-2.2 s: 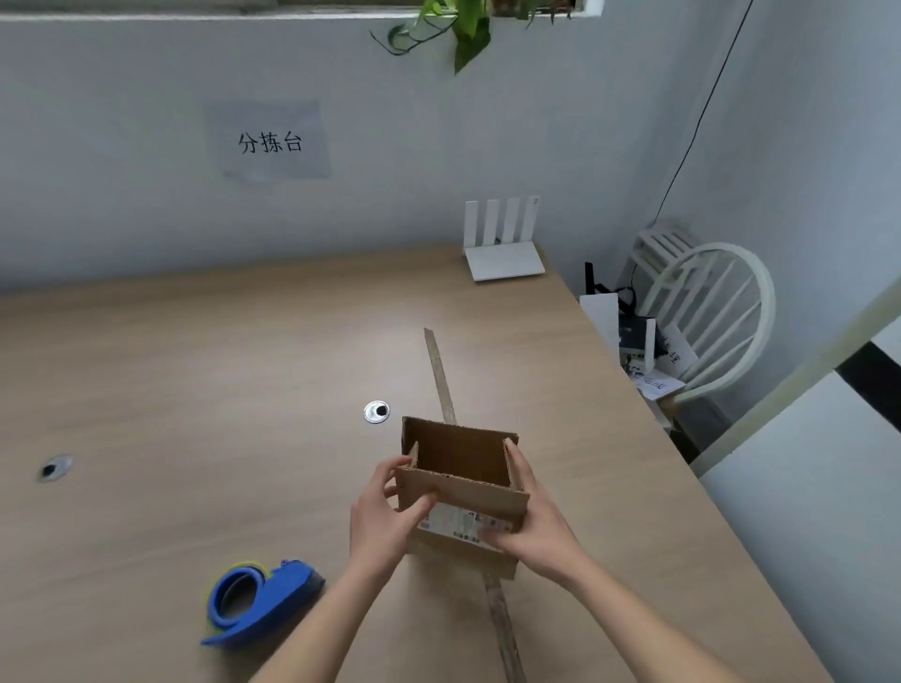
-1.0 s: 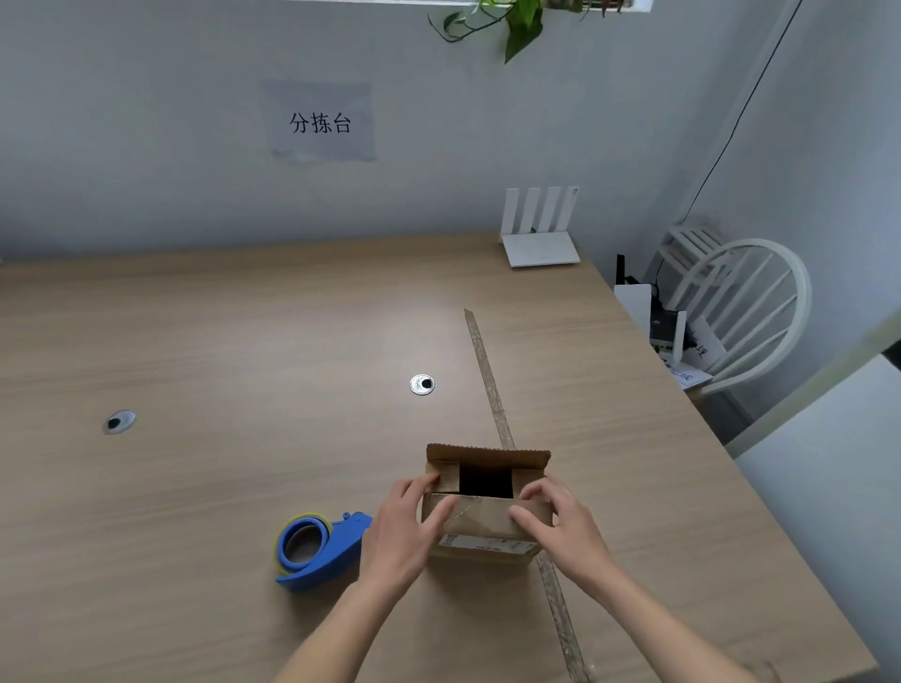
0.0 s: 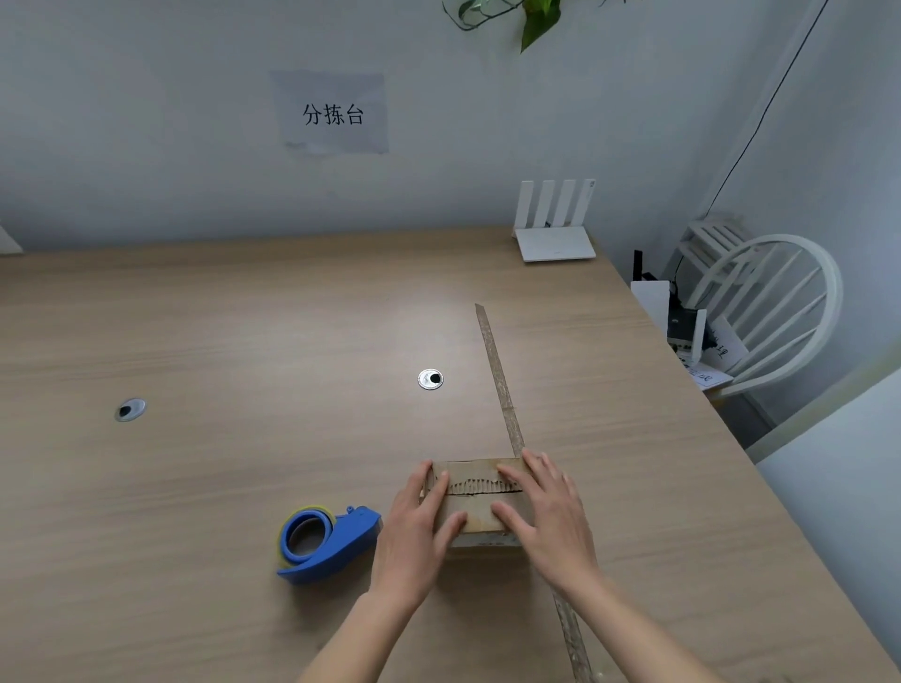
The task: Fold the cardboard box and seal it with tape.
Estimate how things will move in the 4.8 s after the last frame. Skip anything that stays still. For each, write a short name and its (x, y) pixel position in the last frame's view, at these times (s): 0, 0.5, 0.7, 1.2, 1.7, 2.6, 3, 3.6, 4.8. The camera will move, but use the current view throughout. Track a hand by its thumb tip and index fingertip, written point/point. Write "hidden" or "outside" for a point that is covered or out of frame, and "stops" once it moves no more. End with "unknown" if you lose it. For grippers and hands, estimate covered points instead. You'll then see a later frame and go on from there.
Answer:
small cardboard box with white label: (479, 503) (471, 510) (469, 510) (475, 509) (514, 512) (507, 521) (507, 521) (507, 521) (482, 501)
blue tape dispenser: (327, 544) (332, 535) (331, 538) (350, 496) (446, 498) (481, 502) (475, 497) (480, 500) (342, 515)
left hand: (461, 508)/(443, 464) (371, 541)/(340, 495) (369, 551)/(339, 499) (365, 497)/(361, 459) (502, 479)/(488, 455) (528, 481)/(506, 449) (529, 476)/(504, 447) (534, 481)/(509, 447) (377, 487)/(357, 482)
right hand: (495, 500)/(500, 463) (496, 502)/(495, 468) (495, 504)/(495, 469) (491, 500)/(489, 467) (518, 481)/(493, 471) (582, 484)/(583, 492) (568, 495)/(571, 497) (548, 492)/(563, 491) (531, 479)/(541, 484)

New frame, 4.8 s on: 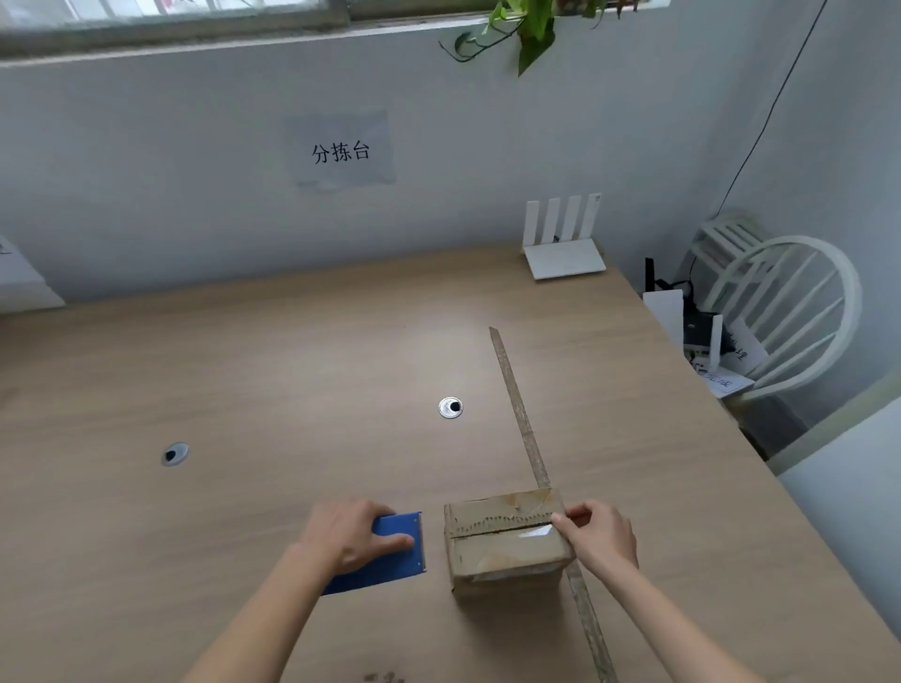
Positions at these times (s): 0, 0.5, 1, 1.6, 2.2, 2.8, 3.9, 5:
small cardboard box with white label: (507, 541) (500, 540) (506, 539) (516, 532) (538, 529) (558, 527) stops
blue tape dispenser: (376, 553) (405, 562) (385, 570) (413, 579) (409, 532) (511, 516) (477, 543) (492, 554)
left hand: (408, 534)/(389, 526) (436, 544)/(411, 541) (421, 554)/(394, 554) (448, 566)/(424, 562) (432, 521)/(419, 506) (529, 511)/(519, 465) (504, 533)/(481, 516) (513, 536)/(483, 526)
right hand: (552, 514)/(562, 519) (465, 520)/(491, 473) (449, 556)/(480, 496) (463, 545)/(483, 505) (524, 562)/(550, 482) (548, 493)/(538, 476) (626, 559)/(628, 562) (588, 555)/(606, 538)

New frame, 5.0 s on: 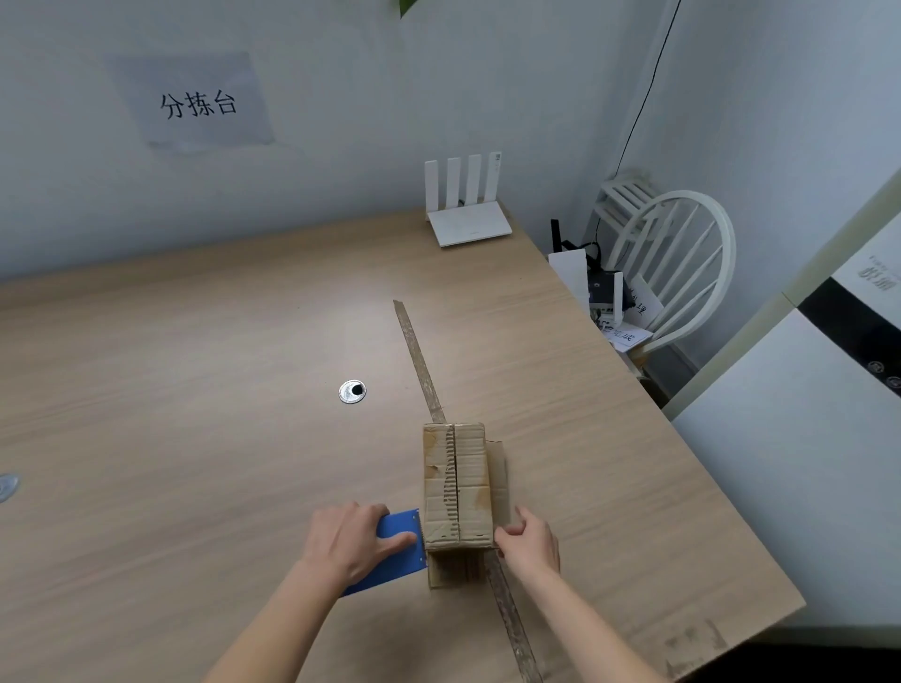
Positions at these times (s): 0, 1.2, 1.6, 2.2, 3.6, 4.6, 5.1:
small cardboard box with white label: (459, 500) (446, 487) (448, 479) (450, 496) (432, 491) (438, 497) (438, 497)
blue tape dispenser: (383, 551) (381, 541) (332, 539) (295, 556) (295, 556) (284, 504) (340, 560)
left hand: (411, 525)/(382, 517) (413, 528)/(381, 527) (363, 528)/(344, 498) (422, 538)/(400, 449) (396, 520)/(372, 475) (318, 510)/(307, 456) (379, 524)/(362, 489)
right hand: (494, 530)/(514, 507) (422, 530)/(477, 450) (448, 535)/(475, 439) (516, 474)/(443, 439) (452, 490)/(443, 451) (338, 469)/(329, 470) (519, 481)/(520, 497)

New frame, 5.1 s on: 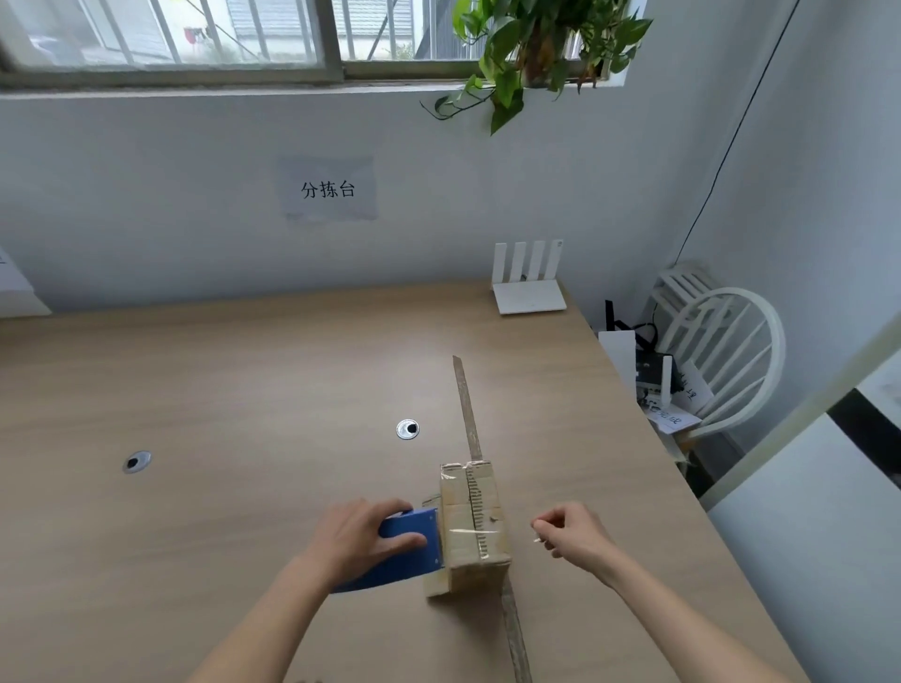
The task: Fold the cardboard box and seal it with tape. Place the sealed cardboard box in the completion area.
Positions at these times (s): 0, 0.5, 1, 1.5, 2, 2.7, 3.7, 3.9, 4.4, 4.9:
small cardboard box with white label: (472, 528) (472, 528) (472, 528) (469, 526) (462, 525) (459, 529) (465, 485) (448, 402) (296, 383) outside
blue tape dispenser: (391, 549) (400, 562) (408, 568) (409, 568) (381, 567) (367, 552) (352, 563) (352, 563) (352, 563) hidden
left hand: (421, 532)/(410, 506) (430, 541)/(418, 529) (433, 555)/(412, 545) (436, 557)/(417, 542) (407, 560)/(386, 549) (389, 557)/(373, 534) (442, 455)/(450, 473) (424, 406)/(425, 415) (304, 402)/(237, 339) outside
right hand: (540, 527)/(538, 539) (530, 539)/(529, 547) (510, 565)/(510, 569) (456, 546)/(508, 508) (446, 557)/(503, 501) (436, 577)/(504, 507) (489, 443)/(510, 444) (471, 386)/(501, 374) (361, 397)/(352, 298) outside

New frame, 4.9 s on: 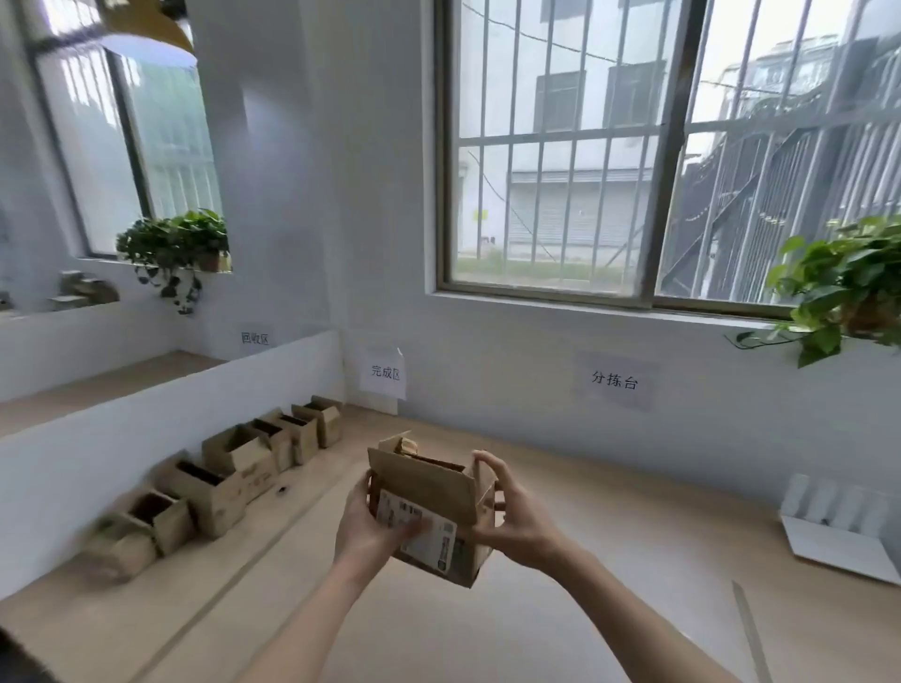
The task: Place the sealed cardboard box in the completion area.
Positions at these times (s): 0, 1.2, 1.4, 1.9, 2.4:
small cardboard box with white label: (432, 510) (66, 538) (56, 549) stops
left hand: (434, 523)/(393, 473) (26, 545)/(1, 525) (22, 549)/(7, 528) (34, 559)/(54, 542) (38, 556)/(58, 535)
right hand: (460, 535)/(470, 458) (79, 548)/(100, 489) (61, 564)/(84, 505) (56, 583)/(84, 532) (62, 581)/(90, 530)

